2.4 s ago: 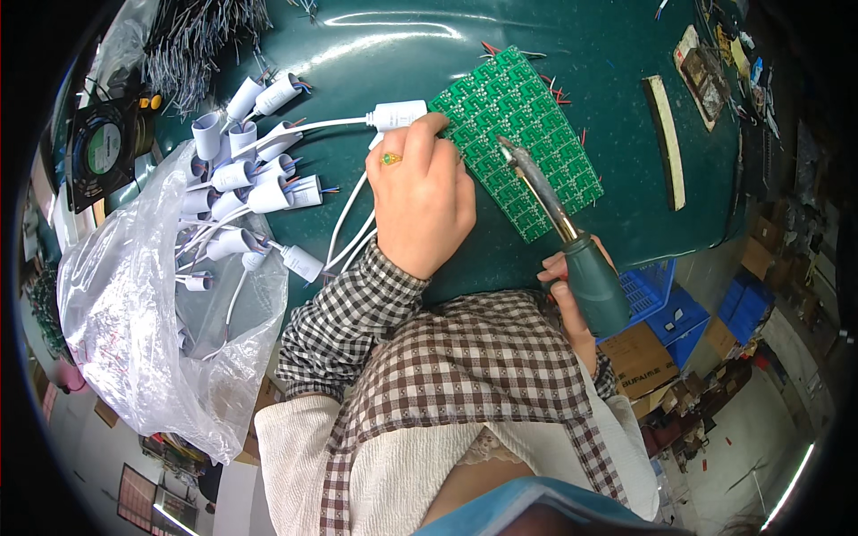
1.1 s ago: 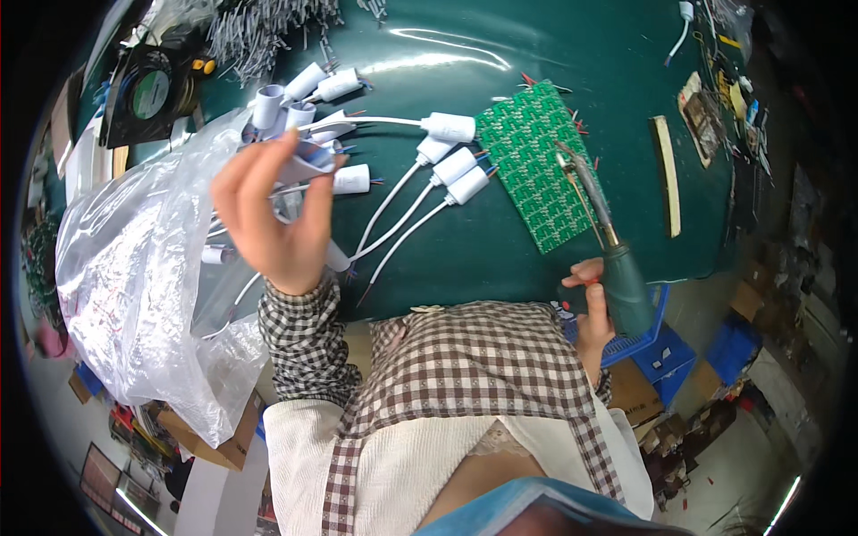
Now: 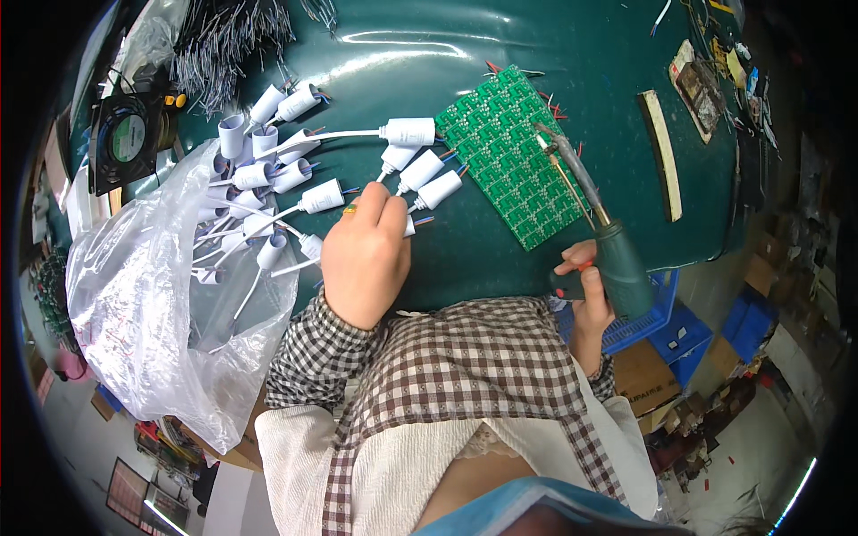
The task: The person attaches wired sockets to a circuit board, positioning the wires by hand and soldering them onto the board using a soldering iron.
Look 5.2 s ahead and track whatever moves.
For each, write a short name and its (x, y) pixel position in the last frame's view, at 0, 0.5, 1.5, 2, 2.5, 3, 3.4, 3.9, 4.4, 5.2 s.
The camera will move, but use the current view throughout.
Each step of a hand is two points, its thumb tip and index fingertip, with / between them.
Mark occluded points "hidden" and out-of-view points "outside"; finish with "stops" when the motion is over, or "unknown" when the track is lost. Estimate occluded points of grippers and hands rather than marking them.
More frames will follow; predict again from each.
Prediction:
green soldering gun: (617, 255) (620, 250) (623, 258) (619, 266) (614, 258) (582, 229) (574, 225) (608, 253) (601, 279) (586, 290)
white wired socket: (404, 225) (411, 218) (426, 204) (422, 205) (472, 243) (475, 257) (464, 244) (431, 206) hidden hidden
white wired socket: (421, 170) (441, 162) (442, 155) stops
left hand: (393, 232)/(399, 212) (380, 162)/(390, 134) (459, 199)/(459, 190) (457, 192)/(456, 186) (482, 238)/(485, 234) (499, 259)/(496, 246) (484, 243)/(482, 236) (462, 200)/(459, 187) (464, 186)/(459, 181) (465, 185)/(461, 183)
right hand: (585, 269)/(575, 249) (590, 266)/(577, 247) (594, 276)/(580, 254) (588, 284)/(580, 252) (565, 266)/(566, 235) (514, 244)/(543, 202) (502, 243)/(535, 197) (550, 252)/(559, 244) (553, 288)/(578, 245) (540, 303)/(568, 253)

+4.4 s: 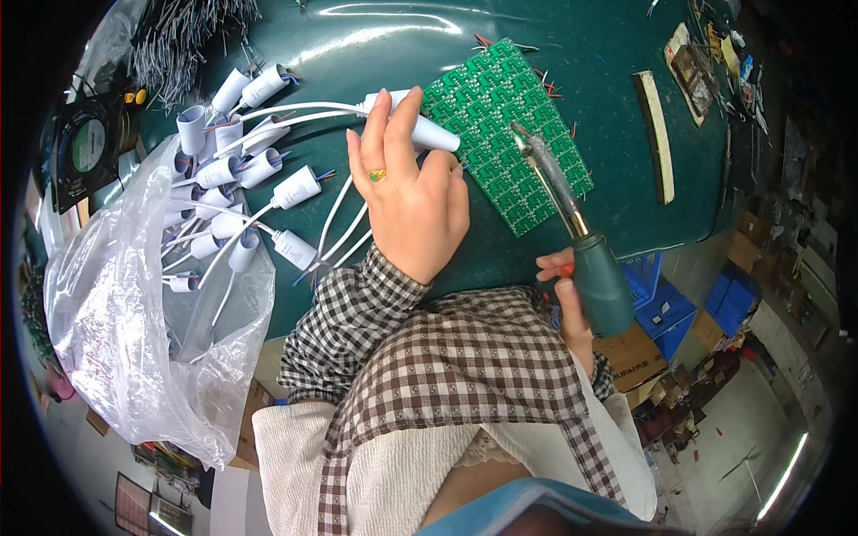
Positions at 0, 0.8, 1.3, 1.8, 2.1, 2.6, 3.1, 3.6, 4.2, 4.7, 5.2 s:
green soldering gun: (597, 265) (581, 277) (574, 274) (569, 271) (567, 274) (573, 276) (573, 277) (582, 273) (584, 274) (581, 273) (576, 273)
white wired socket: hidden hidden hidden hidden hidden hidden hidden (439, 181) (431, 179) (428, 173) (416, 170)
left hand: (453, 169)/(448, 164) (454, 169)/(450, 167) (454, 169)/(451, 165) (453, 169)/(451, 166) (453, 171)/(450, 163) (453, 170)/(449, 163) (454, 168)/(448, 159) (459, 209)/(452, 177) (454, 189)/(457, 164) (453, 181)/(453, 171) (452, 174)/(448, 167)
right hand: (547, 276)/(572, 230) (534, 291)/(562, 239) (522, 290)/(552, 241) (519, 289)/(549, 241) (517, 290)/(546, 244) (523, 288)/(554, 241) (522, 289)/(555, 240) (532, 284)/(565, 234) (534, 283)/(567, 234) (531, 282)/(565, 233) (528, 286)/(557, 234)

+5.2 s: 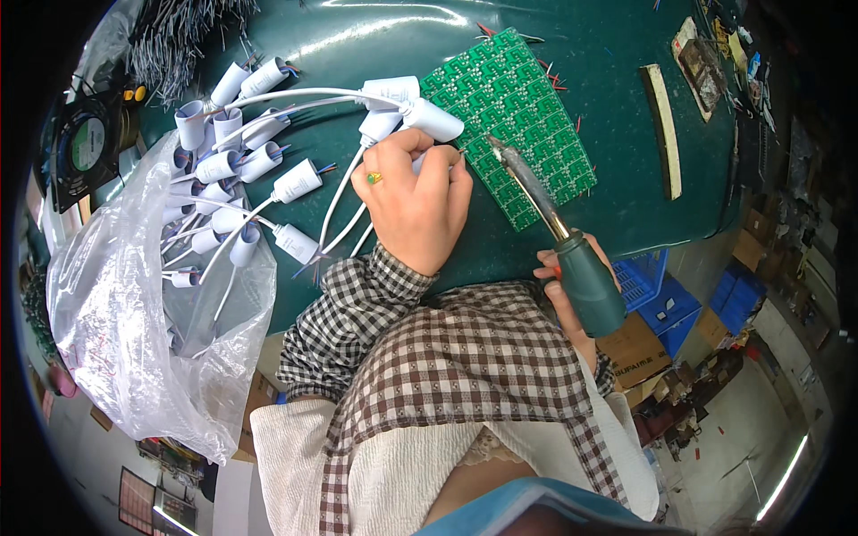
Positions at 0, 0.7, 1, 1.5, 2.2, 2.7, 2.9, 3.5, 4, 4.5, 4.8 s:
green soldering gun: (582, 268) (570, 270) (568, 269) (562, 273) (575, 273) (585, 269) (609, 253) (638, 197) (646, 236) (630, 259) (634, 262)
white wired socket: (420, 162) (422, 162) (423, 162) (422, 161) (421, 161) (427, 160) (433, 146) (429, 162) stops
white wired socket: (296, 181) (296, 181) (296, 181) (296, 181) (296, 181) (296, 181) (296, 181) (277, 167) (244, 173) (443, 227) (428, 207)
right hand: (533, 281)/(562, 228) (520, 287)/(553, 237) (518, 286)/(549, 237) (513, 286)/(549, 238) (521, 287)/(552, 242) (539, 278)/(566, 232) (560, 263)/(578, 222) (622, 205)/(601, 197) (627, 245)/(611, 221) (609, 272)/(596, 242) (610, 278)/(599, 244)

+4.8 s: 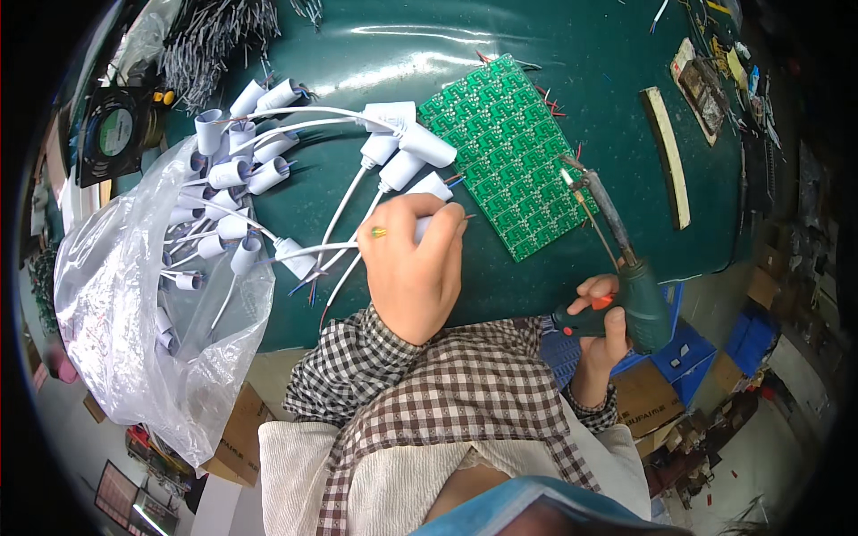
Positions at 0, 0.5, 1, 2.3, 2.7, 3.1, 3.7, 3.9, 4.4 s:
green soldering gun: (641, 295) (630, 305) (600, 281) (596, 310) (582, 320) (577, 321) (571, 321) (577, 324) (584, 324)
white wired socket: (424, 229) (437, 250) (503, 305) hidden hidden hidden hidden hidden hidden
left hand: (454, 232)/(455, 214) (457, 239)/(457, 228) (523, 304)/(521, 290) (464, 206)/(459, 198) stops
right hand: (616, 312)/(604, 277) (598, 324)/(600, 272) (529, 291)/(547, 266) (551, 330)/(572, 270) (524, 342)/(560, 288) (521, 340)/(559, 288) (520, 334)/(563, 278) (520, 341)/(559, 288) (525, 342)/(561, 290)

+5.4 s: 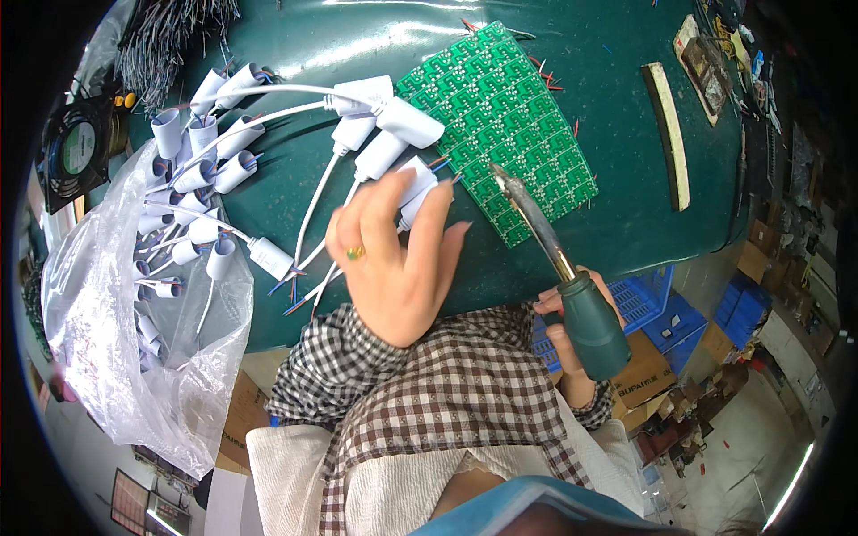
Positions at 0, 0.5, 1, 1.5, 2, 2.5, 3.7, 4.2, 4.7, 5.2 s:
green soldering gun: (587, 308) (593, 305) (579, 302) (575, 300) (570, 299) (573, 304) (567, 302) (577, 302) (583, 303) (594, 298)
left hand: (449, 227)/(442, 186) (421, 228)/(450, 187) (415, 223)/(455, 183) (420, 216)/(452, 185) stops
right hand: (529, 330)/(564, 266) (535, 328)/(565, 260) (525, 324)/(558, 262) (520, 321)/(550, 263) (516, 319)/(546, 266) (520, 323)/(551, 270) (513, 322)/(547, 270) (518, 323)/(550, 269) (522, 321)/(551, 265) (533, 311)/(562, 258)

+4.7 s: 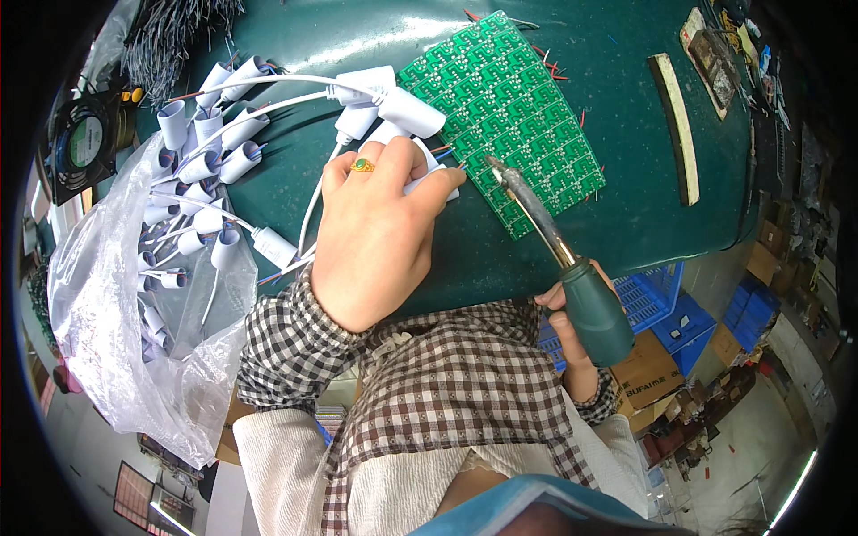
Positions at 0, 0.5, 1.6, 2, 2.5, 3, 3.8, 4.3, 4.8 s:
green soldering gun: (590, 297) (601, 293) (633, 266) (633, 254) (632, 246) (637, 269) (623, 240) (596, 259) (638, 288)
white wired socket: (240, 162) (240, 162) (238, 163) (210, 154) (117, 184) (166, 204) (495, 284) (476, 262) hidden
left hand: (424, 203)/(453, 176) (423, 202)/(452, 176) (262, 190)/(239, 162) (256, 164)/(253, 139) (149, 175)/(101, 166) (205, 153)/(152, 142) (514, 276)/(517, 259) (465, 256)/(469, 245) (459, 194)/(456, 186)
right hand: (528, 316)/(558, 259) (539, 306)/(569, 252) (601, 282)/(586, 269) (600, 267)/(585, 262) (601, 254)/(584, 252) (604, 282)/(585, 266) (531, 258)/(555, 238) (522, 261)/(540, 249) (590, 297)/(596, 274)

